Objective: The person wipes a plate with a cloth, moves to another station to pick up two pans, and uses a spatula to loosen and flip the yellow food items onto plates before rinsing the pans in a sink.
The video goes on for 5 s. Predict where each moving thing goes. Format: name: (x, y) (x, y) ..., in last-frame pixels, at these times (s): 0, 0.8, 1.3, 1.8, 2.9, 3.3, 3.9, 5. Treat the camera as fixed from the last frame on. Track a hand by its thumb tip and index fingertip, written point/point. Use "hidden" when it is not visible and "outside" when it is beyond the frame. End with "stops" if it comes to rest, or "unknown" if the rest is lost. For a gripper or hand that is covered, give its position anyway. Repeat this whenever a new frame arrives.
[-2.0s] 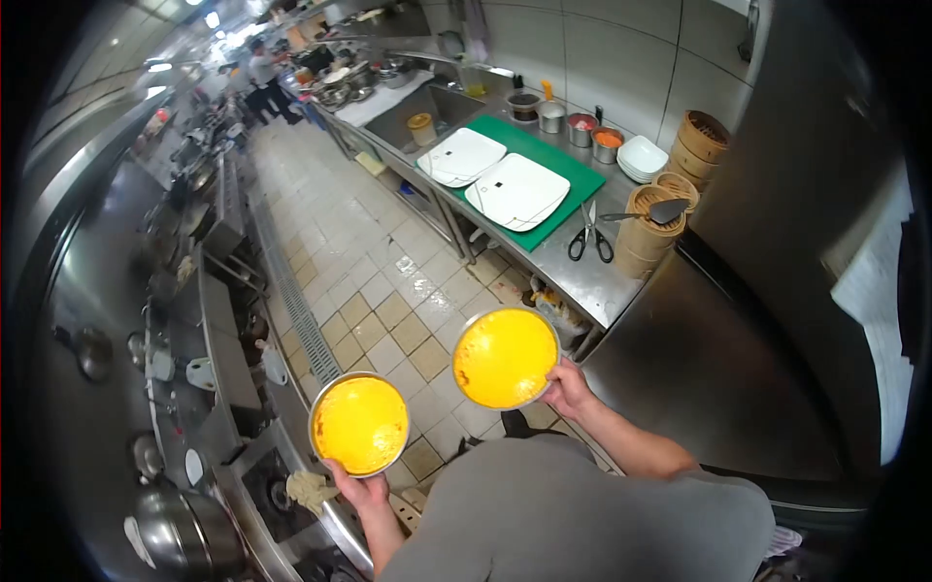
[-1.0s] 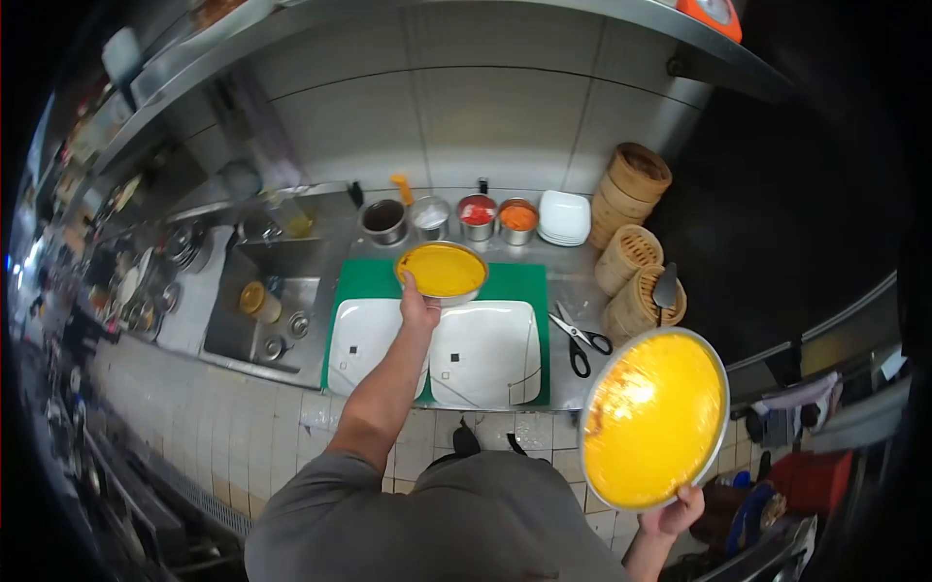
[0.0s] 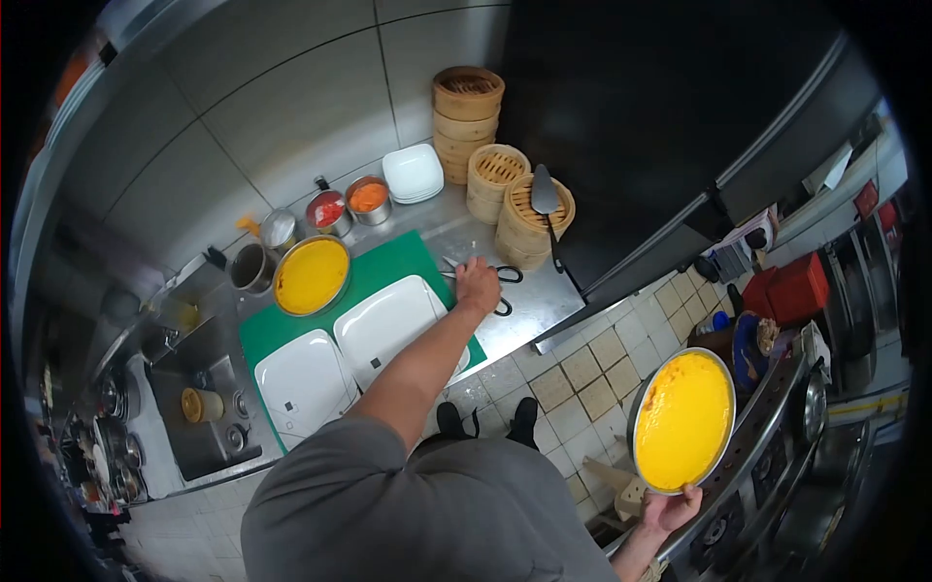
round yellow cake: (683, 420) (641, 409) (657, 401) (641, 385) (550, 376) (541, 358) (539, 338) (594, 363)
round metal cake pan: (671, 492) (642, 469) (660, 460) (658, 430) (555, 432) (546, 413) (505, 392) (509, 311)
black-handled scissors: (489, 282) (430, 240) stops
left hand: (498, 288)/(492, 279) (517, 271)/(501, 260) (514, 235)/(523, 236) (561, 312)/(579, 325) (516, 370)/(535, 353) (518, 346)/(536, 332) (516, 326)/(533, 315) (473, 274)/(491, 281)
right hand: (690, 488)/(691, 455) (662, 459)/(659, 432) (683, 447)/(677, 420) (676, 418)/(665, 393) (615, 345)/(581, 350) (596, 334)/(568, 336) (575, 325)/(571, 319) (606, 341)/(593, 337)

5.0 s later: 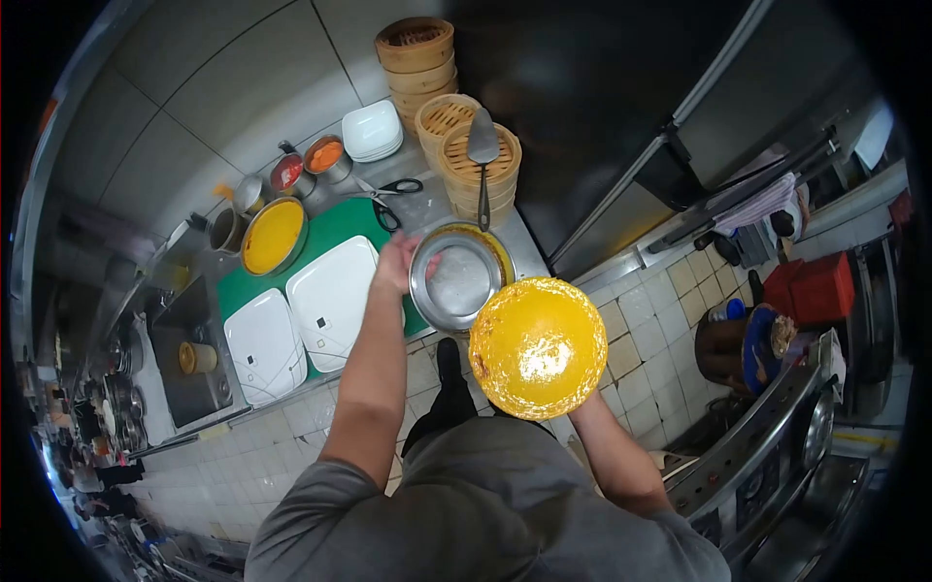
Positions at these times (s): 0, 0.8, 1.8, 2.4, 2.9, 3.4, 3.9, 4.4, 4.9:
round yellow cake: (537, 348) (521, 353) (282, 527) (187, 481) (112, 405) (88, 370) (85, 370) (90, 370) (90, 376)
metal spatula with dark handle: (484, 160) (484, 160) (487, 181) (330, 469) (138, 431) (99, 410) (99, 404) (106, 384) (108, 387)
left hand: (413, 235)/(435, 243) (469, 320)/(487, 312) (260, 524)/(257, 501) (177, 492)/(170, 470) (108, 421)/(100, 402) (86, 384)/(77, 368) (82, 381)/(74, 367) (90, 382)/(80, 368) (89, 385)/(80, 372)
right hand: (556, 323)/(540, 316) (544, 333)/(526, 328) (467, 265)/(461, 237) (276, 477)/(280, 476) (114, 457)/(114, 453) (82, 440)/(84, 436) (80, 432)/(81, 428) (87, 405)/(89, 403) (91, 409)/(93, 407)

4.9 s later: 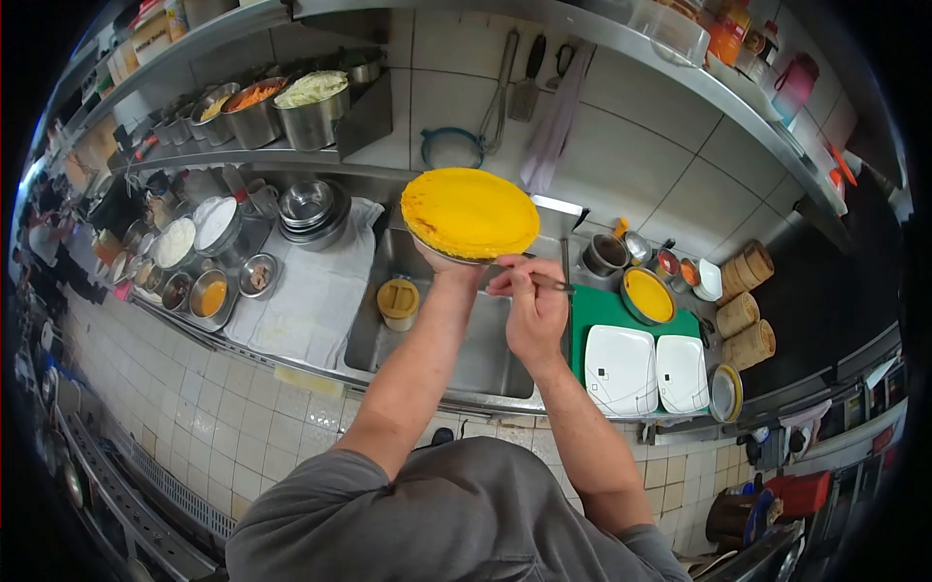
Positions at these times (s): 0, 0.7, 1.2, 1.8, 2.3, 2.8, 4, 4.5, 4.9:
round yellow cake: (469, 212) (471, 229) (471, 230) (476, 283) hidden hidden (678, 376) (680, 372) (677, 368)
flat metal pan base disc: (457, 259) (469, 273) (476, 283) hidden hidden hidden (706, 401) (709, 396) (711, 393)
metal spatula with dark handle: (507, 266) (540, 274) (526, 289) (580, 267) (624, 387) (723, 450) (746, 401) (744, 392) (737, 387)
left hand: (413, 209)/(442, 178) (429, 214)/(466, 195) (431, 223)/(462, 198) (438, 265)/(472, 248) unknown
right hand: (524, 269)/(524, 270) (579, 265)/(569, 268) (554, 294)/(551, 293) (614, 248)/(602, 251) (625, 398)/(621, 395) (702, 471)/(707, 458) (735, 407)/(736, 405) (734, 398)/(735, 395) (728, 396)/(728, 393)

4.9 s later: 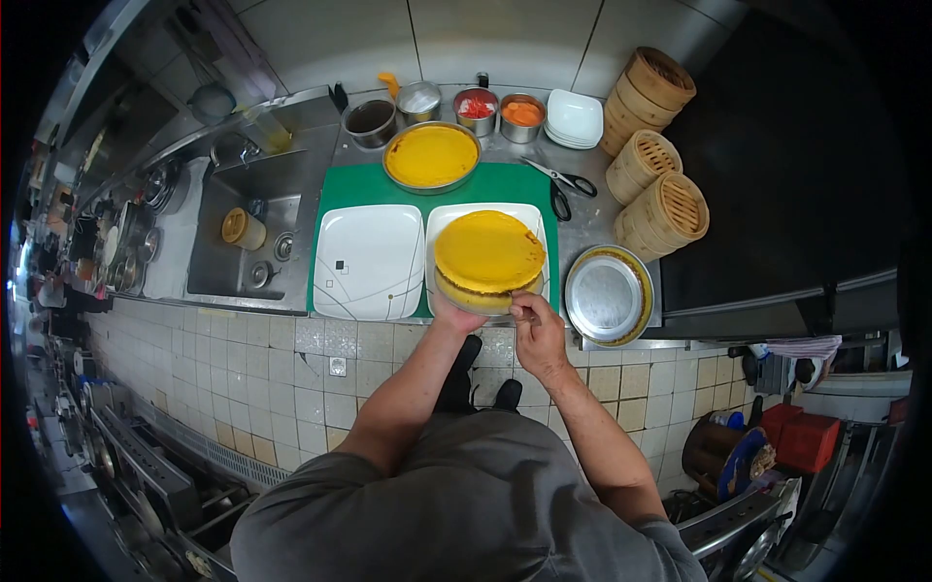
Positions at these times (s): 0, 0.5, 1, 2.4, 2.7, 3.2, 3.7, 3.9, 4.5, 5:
round metal cake pan: (609, 295) (609, 295) (609, 295) (609, 295) (609, 295) (605, 296) (599, 354) (523, 402) (310, 470) (242, 264)
flat metal pan base disc: (481, 300) (479, 310) (492, 348) (240, 511) (270, 510) (359, 476) (443, 451) (441, 442) (317, 472) (244, 269)
metal spatula with dark handle: (510, 297) (510, 304) (531, 361) (375, 311) (360, 294) stops
left hand: (448, 255)/(483, 239) (451, 277)/(487, 262) (460, 333)/(494, 320) (224, 524)/(226, 498) (249, 529)/(250, 503) (311, 488)/(330, 462) (399, 468)/(421, 438) (409, 462)/(430, 431) (290, 505)/(291, 476) (217, 308)/(229, 290)
right hand: (513, 310)/(518, 303) (510, 316)/(515, 311) (546, 386)/(549, 378) (408, 356)/(399, 348) (381, 338)/(386, 328) (620, 345)/(609, 341) (629, 398)/(637, 380) (580, 428)/(585, 399) (413, 359)/(408, 359) (459, 166)/(460, 175)

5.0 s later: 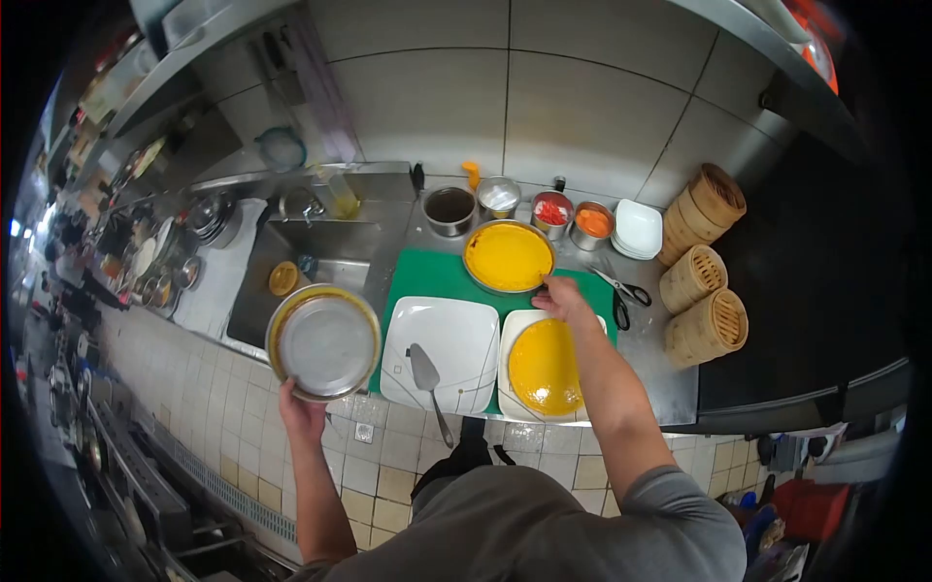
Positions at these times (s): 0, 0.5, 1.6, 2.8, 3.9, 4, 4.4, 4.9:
round yellow cake: (508, 256) (528, 264) (686, 466) (675, 437) (661, 417) (665, 417) hidden hidden
round metal cake pan: (323, 342) (414, 285) (505, 259) stops
round metal cake pan: (508, 292) (524, 300) (658, 516) (635, 489) (607, 455) (609, 453) (618, 417) (625, 377)
flat metal pan base disc: (326, 348) (415, 291) (503, 263) stops
left hand: (290, 380)/(301, 362) (369, 291)/(384, 284) (642, 404)/(654, 414) unknown
right hand: (543, 274)/(541, 281) (564, 275)/(565, 279) (711, 498)/(713, 503) (731, 455)/(708, 437) (697, 422)/(689, 416) (702, 419)/(692, 412) unknown

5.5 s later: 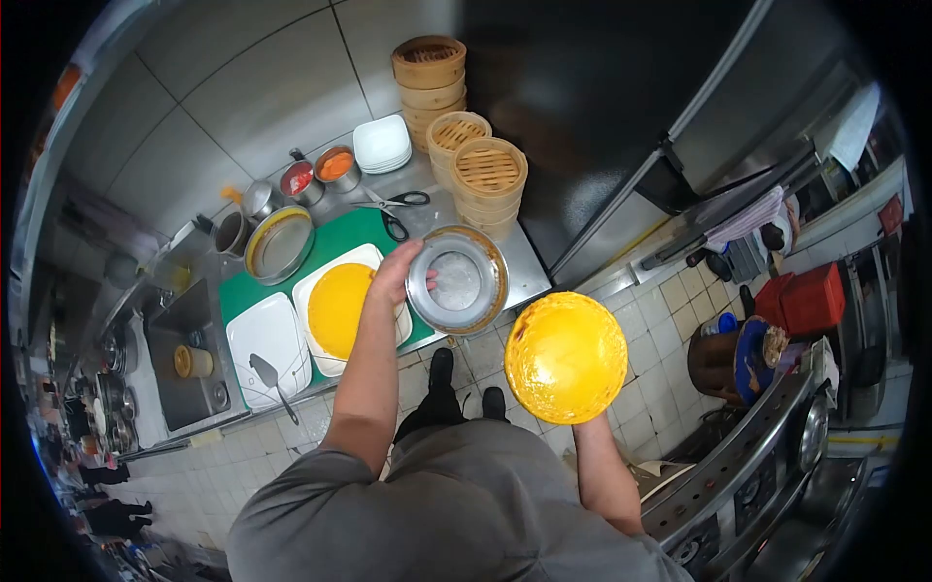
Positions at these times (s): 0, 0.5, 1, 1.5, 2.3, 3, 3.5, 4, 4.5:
round yellow cake: hidden hidden (414, 415) (234, 494) (133, 407) (93, 349) (95, 346) (99, 347) (107, 346)
round metal cake pan: (456, 279) (478, 284) stops
metal spatula with dark handle: (271, 381) (271, 381) (271, 381) (271, 383) (211, 385) (116, 379) (119, 369) (124, 355) (141, 326)
left hand: (417, 240)/(428, 244) (448, 265)/(444, 259) (375, 406)/(397, 390) (215, 492)/(220, 469) (121, 424)/(119, 397) (86, 362)/(81, 345) (87, 363)/(84, 341) (93, 363)/(88, 342) (98, 364)/(96, 344)

